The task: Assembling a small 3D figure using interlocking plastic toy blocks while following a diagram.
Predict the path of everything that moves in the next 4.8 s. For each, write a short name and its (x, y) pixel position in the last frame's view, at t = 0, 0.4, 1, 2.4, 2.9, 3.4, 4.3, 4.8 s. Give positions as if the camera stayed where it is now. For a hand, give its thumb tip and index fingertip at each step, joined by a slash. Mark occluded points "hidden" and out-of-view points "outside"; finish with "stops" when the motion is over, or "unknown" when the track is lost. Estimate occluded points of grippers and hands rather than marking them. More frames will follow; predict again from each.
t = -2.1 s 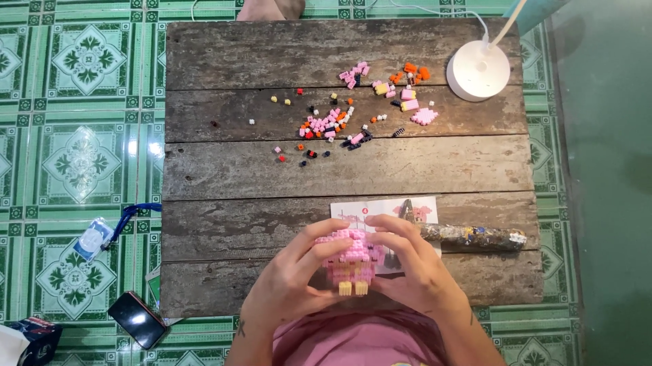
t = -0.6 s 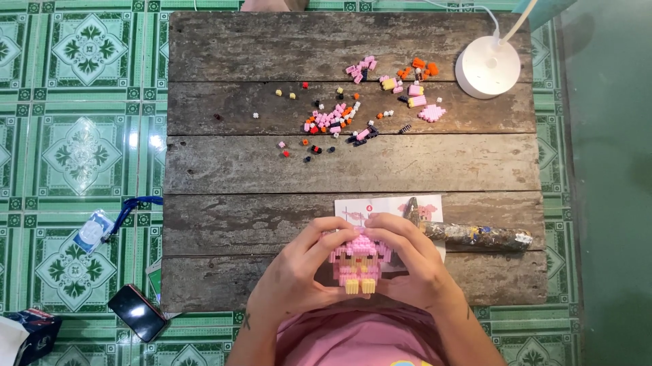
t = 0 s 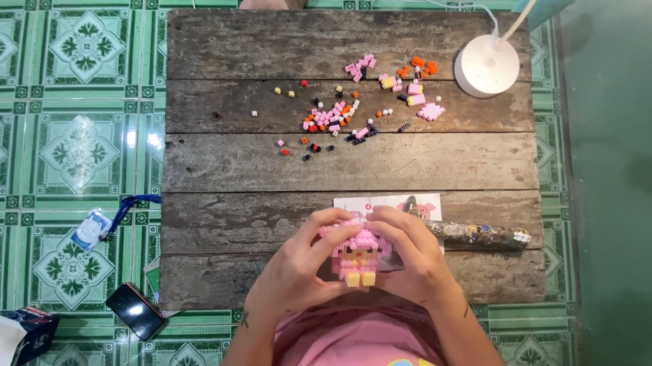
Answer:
pink block figure body with yellow feet: (359, 266) (357, 266) (359, 266) (344, 244) (336, 235) (295, 213) (290, 214) (290, 214)
pink block figure head section: (356, 236) (354, 234) (351, 238) (362, 220) (390, 216) (384, 232) (362, 269) (357, 242)
left hand: (366, 281)/(359, 227) (359, 273)/(358, 236) (364, 284)/(360, 247) (360, 242)/(352, 193) (350, 237)/(346, 215) (297, 222)/(286, 230) (358, 283)/(353, 258) (357, 259)/(345, 237)
right hand: (354, 278)/(369, 225) (358, 270)/(375, 227) (374, 257)/(377, 238) (378, 243)/(372, 212) (404, 234)/(397, 197) (391, 255)/(396, 205) (379, 279)/(369, 256) (396, 261)/(410, 257)

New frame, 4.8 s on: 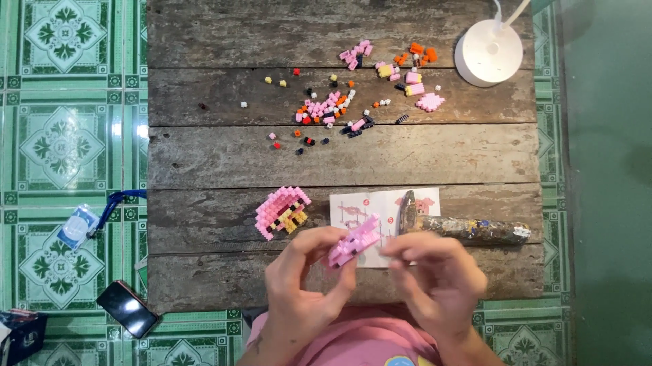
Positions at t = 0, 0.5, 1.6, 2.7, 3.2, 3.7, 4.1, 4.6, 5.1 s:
left hand: (353, 259)/(340, 237) (360, 260)/(349, 245) (349, 258)/(344, 211) (359, 257)/(360, 214) (355, 252)/(361, 214) (347, 249)/(355, 212) (342, 249)/(348, 225) (354, 259)/(364, 223) (363, 270)/(370, 226)
right hand: (394, 261)/(409, 257) (364, 250)/(378, 251) (355, 261)/(368, 243) (354, 257)/(369, 235) (355, 258)/(368, 233) (356, 259)/(363, 240) (350, 256)/(357, 251) (374, 258)/(369, 253) (384, 261)/(381, 261)

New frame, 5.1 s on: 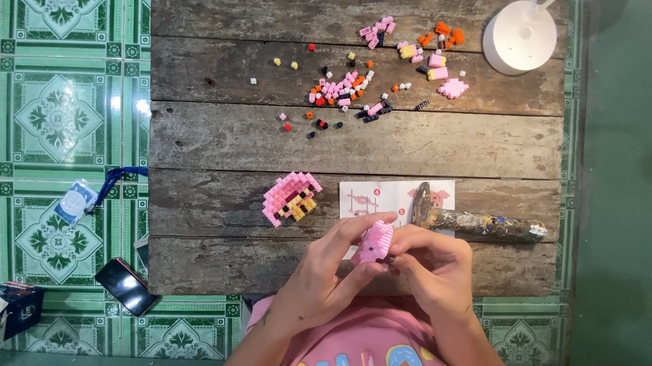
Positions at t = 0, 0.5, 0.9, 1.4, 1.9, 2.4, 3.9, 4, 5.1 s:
pink block figure head section: (375, 243) (372, 239) (372, 237) (363, 239) (364, 242) (361, 241) (364, 262) (364, 262) (377, 253)
left hand: (379, 266)/(386, 219) (375, 264)/(377, 211) (373, 264)/(380, 212) (357, 262)/(356, 239) (359, 268)/(352, 244) (360, 274)/(345, 233) (373, 295)/(361, 258) (372, 295)/(362, 257) (370, 265)/(362, 241)
right hand: (396, 255)/(393, 255) (387, 259)/(392, 248) (388, 258)/(389, 246) (368, 264)/(375, 260) (369, 266)/(370, 262) (365, 278)/(375, 250) (388, 278)/(394, 257) (388, 276)/(393, 257) (392, 267)/(400, 227)

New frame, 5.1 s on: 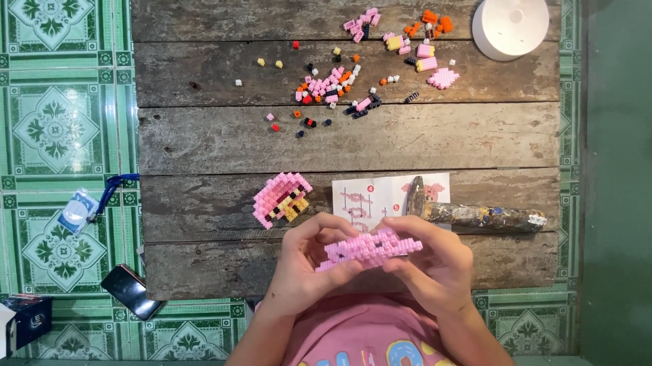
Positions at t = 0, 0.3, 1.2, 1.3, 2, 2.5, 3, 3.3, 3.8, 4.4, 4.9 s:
pink block figure body with yellow feet: (282, 199) (282, 199) (282, 199) (282, 199) (294, 205) (362, 239) (364, 244) (360, 243) stops
pink block figure head section: (369, 250) (374, 246) (374, 229) (382, 229) (381, 203) (379, 208) (362, 212) stops
left hand: (361, 263)/(353, 239) (355, 260)/(357, 236) (385, 266)/(359, 223) (387, 274)/(371, 230) (301, 219)/(277, 190) (372, 237)/(370, 203) (364, 234)/(364, 217) (360, 231)/(362, 216) (351, 228)/(352, 205) (340, 217)/(345, 198) (340, 223)/(346, 199)
right hand: (384, 264)/(392, 223) (389, 254)/(389, 215) (370, 261)/(385, 214) (379, 250)/(391, 214) (402, 223)/(390, 195) (405, 236)/(398, 205) (384, 242)/(374, 212) (386, 230)/(371, 206) (402, 231)/(368, 204) (373, 263)/(372, 203) (366, 253)/(381, 206)

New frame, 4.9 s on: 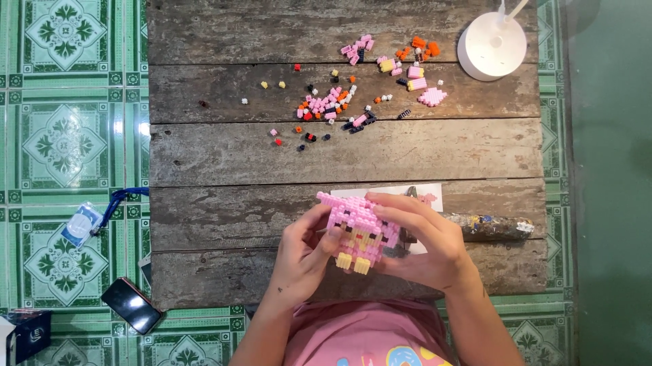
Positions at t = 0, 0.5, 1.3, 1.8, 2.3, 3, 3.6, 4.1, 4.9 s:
pink block figure body with yellow feet: (357, 248) (351, 246) (364, 242) (370, 232) (357, 250) (362, 263) (361, 261) (364, 267) (328, 212)
pink block figure head section: (360, 216) (356, 231) (367, 269) (375, 262) (357, 230) (361, 231) (359, 231) (356, 238) (323, 189)
left hand: (339, 229)/(344, 208) (333, 244)/(355, 210) (368, 283)/(364, 250) (373, 292)/(356, 212) (347, 251)/(328, 233) (366, 300)/(339, 211) (352, 268)/(349, 223) (362, 279)/(358, 230) (326, 230)/(309, 216)
right hand: (364, 258)/(377, 212) (380, 251)/(365, 240) (375, 288)/(375, 226) (395, 285)/(389, 213) (359, 275)/(408, 216) (371, 279)/(379, 219) (366, 268)/(371, 219) (365, 244)/(362, 233) (404, 245)/(408, 219)

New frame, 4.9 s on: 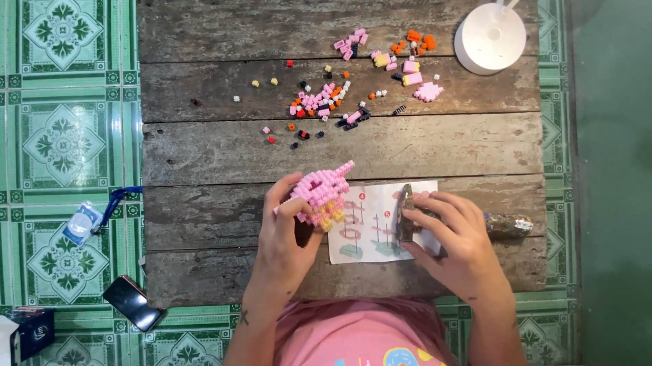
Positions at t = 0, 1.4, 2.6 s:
pink block figure body with yellow feet: (325, 208) (237, 191) (237, 191)
pink block figure head section: (320, 185) (223, 176) (223, 176)
paint-stained hammer: (467, 223) (471, 223) (488, 215)
left hand: (324, 226)/(305, 213) (233, 213)/(182, 179) (342, 249)/(350, 238)
right hand: (404, 242)/(408, 215) (400, 240)/(409, 215) (425, 242)/(427, 211)

